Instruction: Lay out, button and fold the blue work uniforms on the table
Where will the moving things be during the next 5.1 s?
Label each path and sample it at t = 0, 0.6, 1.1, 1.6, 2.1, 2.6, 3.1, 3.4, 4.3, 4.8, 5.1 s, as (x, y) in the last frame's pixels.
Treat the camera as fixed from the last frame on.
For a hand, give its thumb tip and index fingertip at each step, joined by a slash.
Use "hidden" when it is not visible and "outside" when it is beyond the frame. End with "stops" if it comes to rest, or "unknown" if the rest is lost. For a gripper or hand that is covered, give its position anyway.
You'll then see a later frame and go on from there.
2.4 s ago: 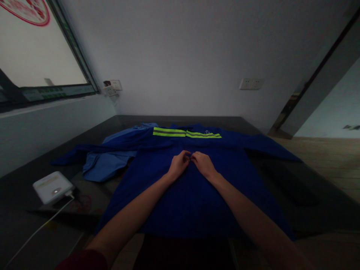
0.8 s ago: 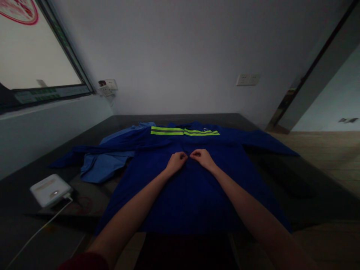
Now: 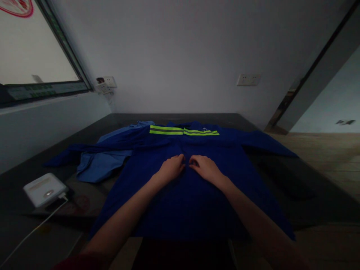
left hand: (183, 166)/(185, 162) (180, 182)/(184, 183) (185, 188)/(185, 185) (186, 182)/(187, 183) (187, 179)/(189, 181) (189, 180)/(190, 182) (188, 180)/(190, 182) (188, 180)/(190, 182) (186, 178)/(186, 181) (187, 181)/(186, 177) (188, 183)/(188, 177)
right hand: (190, 167)/(189, 165) (182, 193)/(187, 195) (200, 191)/(197, 185) (197, 180)/(192, 178) (195, 180)/(192, 177) (195, 178)/(194, 178) (195, 177)/(191, 178) (196, 178)/(193, 177) (193, 181)/(189, 181) (192, 180)/(189, 183) (194, 180)/(192, 184)

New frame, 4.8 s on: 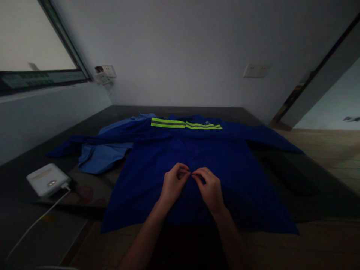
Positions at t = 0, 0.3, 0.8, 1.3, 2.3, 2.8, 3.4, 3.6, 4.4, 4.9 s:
left hand: (190, 174)/(188, 170) (190, 176)/(191, 170) (190, 177)/(191, 170) (191, 179)/(192, 171) (189, 175)/(192, 169) (191, 174)/(191, 169) (191, 207)/(192, 204) (194, 215)/(196, 209) (192, 204)/(192, 205) (193, 205)/(194, 205)
right hand: (195, 174)/(192, 176) (197, 174)/(194, 177) (197, 173)/(195, 176) (196, 173)/(196, 175) (200, 175)/(196, 174) (192, 224)/(190, 208) (215, 193)/(214, 193) (212, 196)/(211, 195) (202, 203)/(200, 204) (204, 203)/(199, 201)

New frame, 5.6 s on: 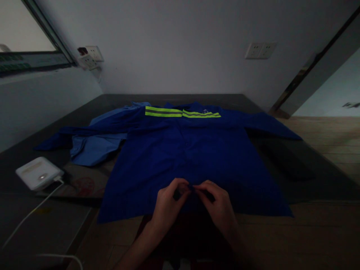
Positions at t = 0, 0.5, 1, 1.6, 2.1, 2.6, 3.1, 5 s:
left hand: (187, 191)/(189, 186) (188, 191)/(189, 182) (186, 188)/(186, 181) (185, 191)/(188, 181) (187, 193)/(189, 181) (185, 190)/(188, 182) (127, 190)/(126, 185) (110, 210)/(113, 212)
right hand: (198, 189)/(193, 191) (194, 190)/(192, 193) (195, 191)/(191, 195) (193, 190)/(189, 192) (196, 187)/(193, 191) (196, 186)/(193, 189) (252, 188)/(248, 184) (280, 212)/(296, 216)

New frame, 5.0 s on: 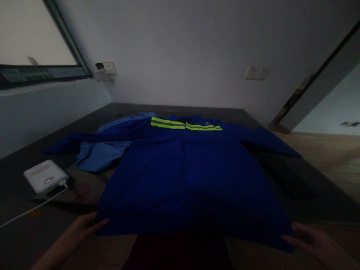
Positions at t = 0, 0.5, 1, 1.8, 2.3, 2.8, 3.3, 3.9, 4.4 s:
dark blue work jacket with reflective stripes: (186, 164) (187, 168) (188, 172) (186, 175) (185, 174) (185, 173) (185, 173) (184, 174) (184, 165)
left hand: (111, 218)/(113, 222) (121, 215)/(114, 224) (140, 216)/(142, 219) (148, 189)/(152, 174) (183, 135)/(188, 129) (182, 140)/(187, 133) (185, 140)/(187, 136) (180, 126)/(182, 126) (179, 124)/(178, 120)
right hand: (282, 231)/(299, 237) (264, 222)/(261, 223) (259, 207)/(254, 216) (205, 189)/(202, 172) (198, 137)/(194, 134) (197, 134)/(193, 132) (188, 143)/(187, 138) (195, 127)/(193, 128) (202, 125)/(202, 120)

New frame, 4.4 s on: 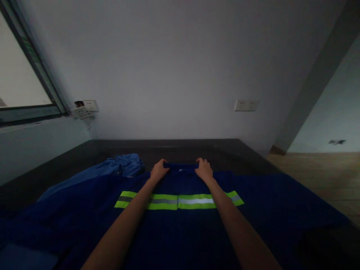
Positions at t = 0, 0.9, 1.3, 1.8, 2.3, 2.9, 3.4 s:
dark blue work jacket with reflective stripes: (178, 241) (177, 249) (177, 250) (178, 252) (178, 250) (180, 245) (179, 247)
left hand: (168, 168)/(167, 163) (163, 161)/(162, 162) (162, 164)/(162, 164) (167, 167)/(169, 162) (165, 163)/(164, 165) (162, 161)/(161, 161) (161, 168)/(161, 164)
right hand: (198, 169)/(197, 162) (202, 161)/(201, 159) (199, 160)/(199, 159) (192, 166)/(195, 160) (199, 162)/(199, 158) (200, 158)/(200, 156) (194, 164)/(195, 161)

